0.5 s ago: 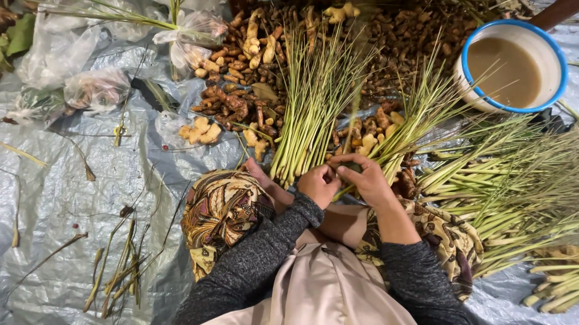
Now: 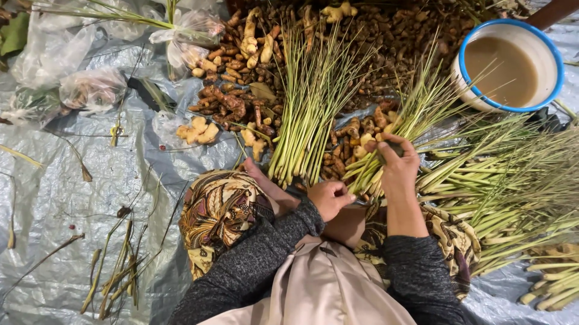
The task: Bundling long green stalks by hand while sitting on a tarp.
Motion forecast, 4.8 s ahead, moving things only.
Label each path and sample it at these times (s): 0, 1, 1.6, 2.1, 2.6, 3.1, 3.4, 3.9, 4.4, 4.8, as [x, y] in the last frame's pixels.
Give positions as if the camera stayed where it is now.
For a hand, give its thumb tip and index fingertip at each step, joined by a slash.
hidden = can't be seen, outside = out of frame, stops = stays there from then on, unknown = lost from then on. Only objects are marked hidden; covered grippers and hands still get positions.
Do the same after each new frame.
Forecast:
dark green scouring pad: [393, 149] [389, 153] [363, 161] [360, 162] [406, 148] [409, 148] [445, 146] [404, 146] [400, 143] [424, 140]
single lemongrass stalk: [398, 140] [398, 144] [379, 130] [365, 127] [401, 148] hidden hidden hidden hidden hidden
left hand: [354, 198]/[345, 200] [361, 195]/[358, 207] [339, 173]/[339, 187] [337, 168]/[347, 191] [352, 180]/[355, 198] [340, 195]/[338, 187] [355, 193]/[352, 189] [371, 167]/[370, 154] [375, 179]/[370, 157] [335, 154]/[331, 156]
right hand: [378, 144]/[384, 135] [375, 149]/[380, 141] [342, 159]/[346, 145] [343, 168]/[340, 150] [389, 145]/[394, 135] [400, 152]/[400, 143] [435, 140]/[439, 130] [393, 150]/[402, 138] [393, 146]/[394, 132] [416, 137]/[425, 125]

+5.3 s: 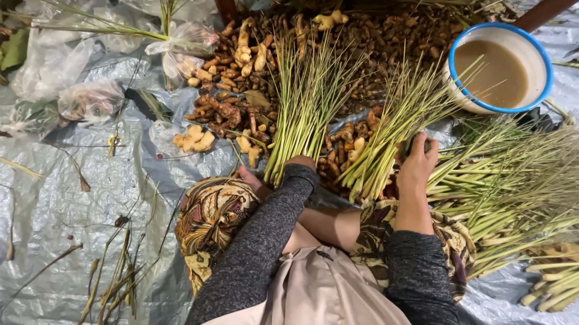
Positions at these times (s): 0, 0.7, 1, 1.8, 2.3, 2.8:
dark green scouring pad: [416, 145] [344, 164] [350, 164] [360, 162] [360, 162] [393, 153]
single lemongrass stalk: hidden [363, 115] [368, 126] [380, 134] [381, 135] [389, 145]
left hand: [314, 165]/[309, 166] [331, 172]/[326, 178] [336, 184]/[333, 187] [335, 173]/[329, 183] [343, 168]/[338, 185] [348, 186]/[349, 201]
right hand: [424, 134]/[420, 137] [339, 160]/[341, 161] [346, 152]/[347, 157] [346, 178]/[351, 152] [346, 150]/[342, 168] [394, 139]/[387, 143]

